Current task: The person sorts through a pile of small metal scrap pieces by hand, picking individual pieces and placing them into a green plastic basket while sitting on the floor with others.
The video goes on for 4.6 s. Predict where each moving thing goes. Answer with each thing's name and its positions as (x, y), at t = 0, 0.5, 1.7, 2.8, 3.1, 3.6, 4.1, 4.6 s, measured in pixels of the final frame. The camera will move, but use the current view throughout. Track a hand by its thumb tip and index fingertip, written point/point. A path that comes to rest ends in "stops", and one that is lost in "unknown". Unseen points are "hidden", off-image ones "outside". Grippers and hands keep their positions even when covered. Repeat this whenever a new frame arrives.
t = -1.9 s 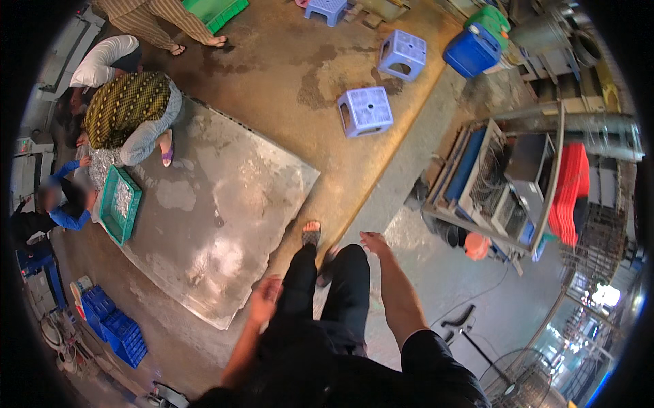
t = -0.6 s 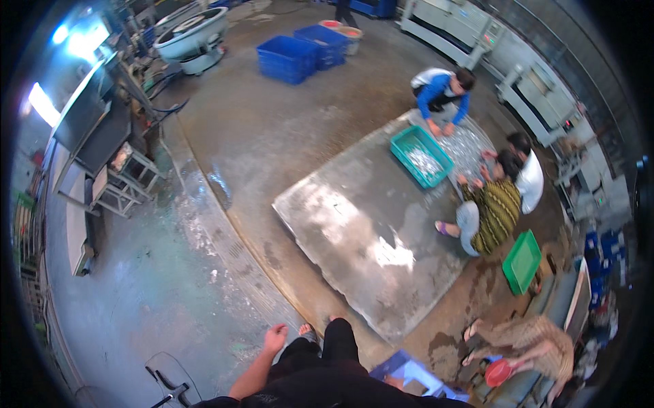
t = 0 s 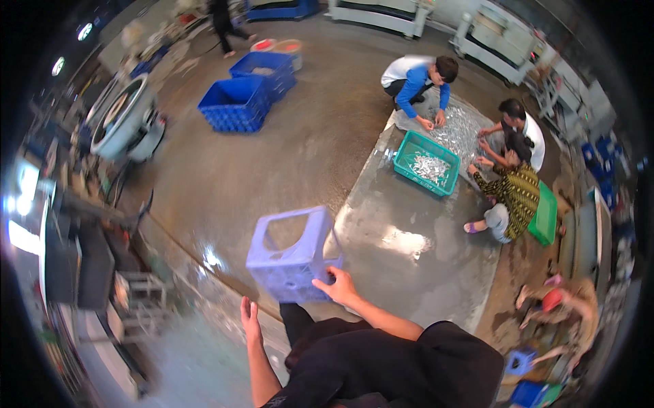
lavender-blue plastic stool: (294, 253) (245, 147) (372, 102) (355, 120) (376, 112) (343, 135) (347, 129) (344, 129)
left hand: (259, 304)/(252, 298) (229, 151)/(225, 147) (365, 104)/(358, 103) (390, 153)/(397, 158) (427, 153)/(425, 157) (343, 130)/(343, 132) stops
right hand: (316, 282)/(328, 274) (274, 172)/(276, 177) (365, 132)/(362, 136) (393, 101)/(393, 108) (394, 107)/(396, 115) (395, 106)/(399, 113) (390, 105)/(394, 110) (403, 111)/(409, 116)

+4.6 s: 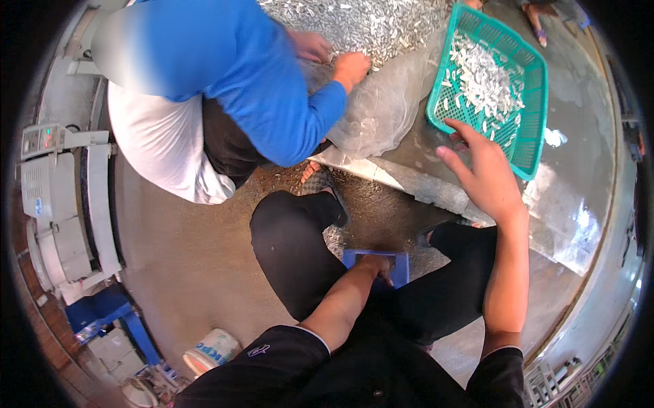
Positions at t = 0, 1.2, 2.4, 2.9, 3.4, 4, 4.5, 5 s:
lavender-blue plastic stool: (376, 269) (371, 253) stops
left hand: (387, 287)/(383, 268) (372, 125)/(367, 105) (422, 123)/(409, 112) (444, 142)/(439, 118) (450, 166)/(449, 120) (452, 169)/(457, 126) (470, 154)/(478, 113) (488, 175)/(494, 146)
right hand: (440, 149)/(448, 122) (417, 111)/(419, 95) (352, 93)/(377, 73) (366, 97)/(370, 84) (376, 67)/(374, 55) (382, 103)/(377, 96) (383, 99)/(385, 91) (373, 92)/(375, 82)

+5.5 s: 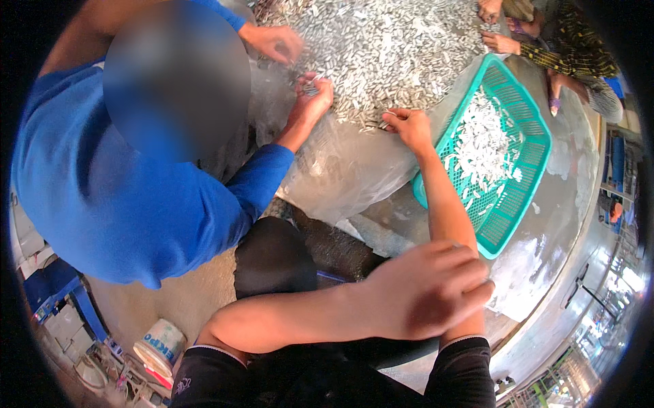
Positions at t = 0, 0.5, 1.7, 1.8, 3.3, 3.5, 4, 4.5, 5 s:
small silver metal piece: (388, 126) (422, 114) (388, 87) (390, 88) hidden hidden hidden hidden hidden
small silver metal piece: hidden (416, 136) (396, 115) (397, 115) hidden hidden hidden hidden hidden
left hand: (468, 308)/(483, 288) (418, 119)/(413, 102) (380, 81)/(379, 83) (383, 84)/(381, 86) (431, 299)/(453, 257) (437, 285)/(458, 241) unknown
right hand: (385, 117)/(391, 111) (425, 125)/(418, 121) (405, 110)/(404, 100) (407, 112)/(405, 101) (482, 143)/(489, 141) (484, 141)/(485, 140) (507, 157)/(494, 153) (462, 165)/(465, 158) (435, 143)/(438, 139)

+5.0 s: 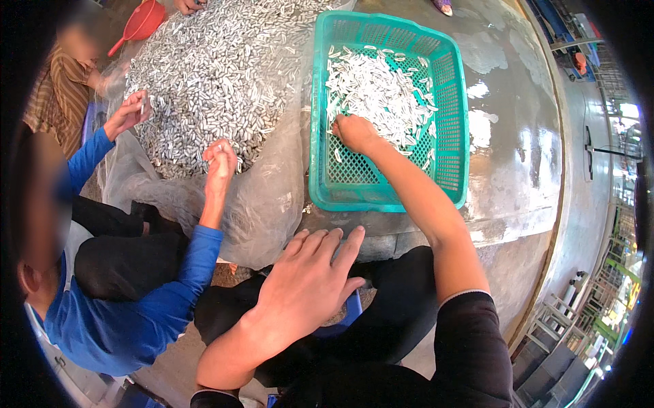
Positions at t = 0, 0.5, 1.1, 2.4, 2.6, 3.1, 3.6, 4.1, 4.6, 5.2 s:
left hand: (356, 279)/(358, 228) (362, 277)/(367, 228) (361, 277)/(364, 228) (364, 269)/(365, 224) (358, 269)/(358, 225) (365, 268)/(368, 224) unknown
right hand: (338, 132)/(340, 126) (340, 127)/(346, 118) (358, 131)/(360, 145) (380, 155)/(380, 126) (398, 158)/(385, 143) (421, 117)/(416, 106) (405, 132)/(408, 112) (394, 148)/(395, 135) (402, 133)/(402, 124) (398, 122)/(394, 117)

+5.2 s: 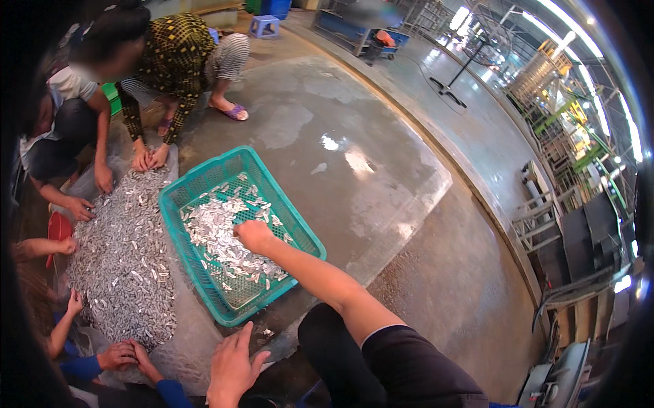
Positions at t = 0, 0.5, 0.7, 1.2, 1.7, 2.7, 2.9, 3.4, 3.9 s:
right hand: (242, 237)/(239, 235) (239, 262)/(245, 256) (238, 264)/(246, 256) (243, 262)/(250, 257) (252, 263)/(243, 263) (173, 308)/(149, 270) (182, 307)/(157, 280) (179, 287)/(169, 281) (165, 279)/(157, 274)

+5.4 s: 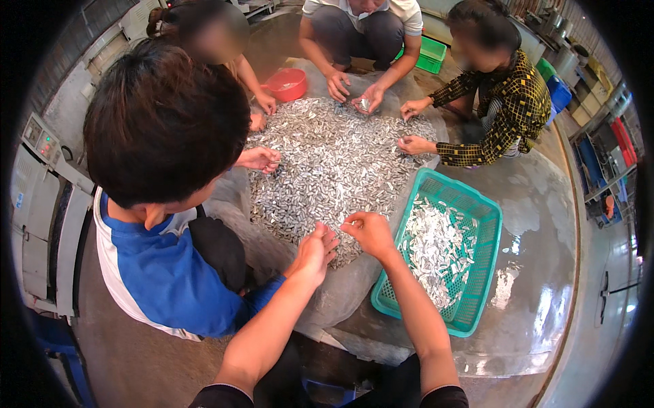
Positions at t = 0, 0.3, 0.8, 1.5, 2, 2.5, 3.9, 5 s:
small bunch of curved metal pieces: (333, 235) (313, 230) (316, 232) (320, 230) (316, 228) (319, 228) (323, 226) (333, 232)
left hand: (321, 223)/(332, 227) (305, 209)/(320, 214) (309, 206)/(327, 210) (316, 211)/(326, 215) (313, 209)/(323, 208) (319, 208)/(329, 207) (320, 211)/(330, 210) (324, 212)/(342, 214)
right hand: (343, 228)/(350, 221) (378, 191)/(378, 188) (350, 233)/(357, 230) (368, 210)/(371, 209) (364, 228)/(366, 224) (368, 229)/(366, 222) (360, 236)/(366, 227) (339, 224)/(338, 219)

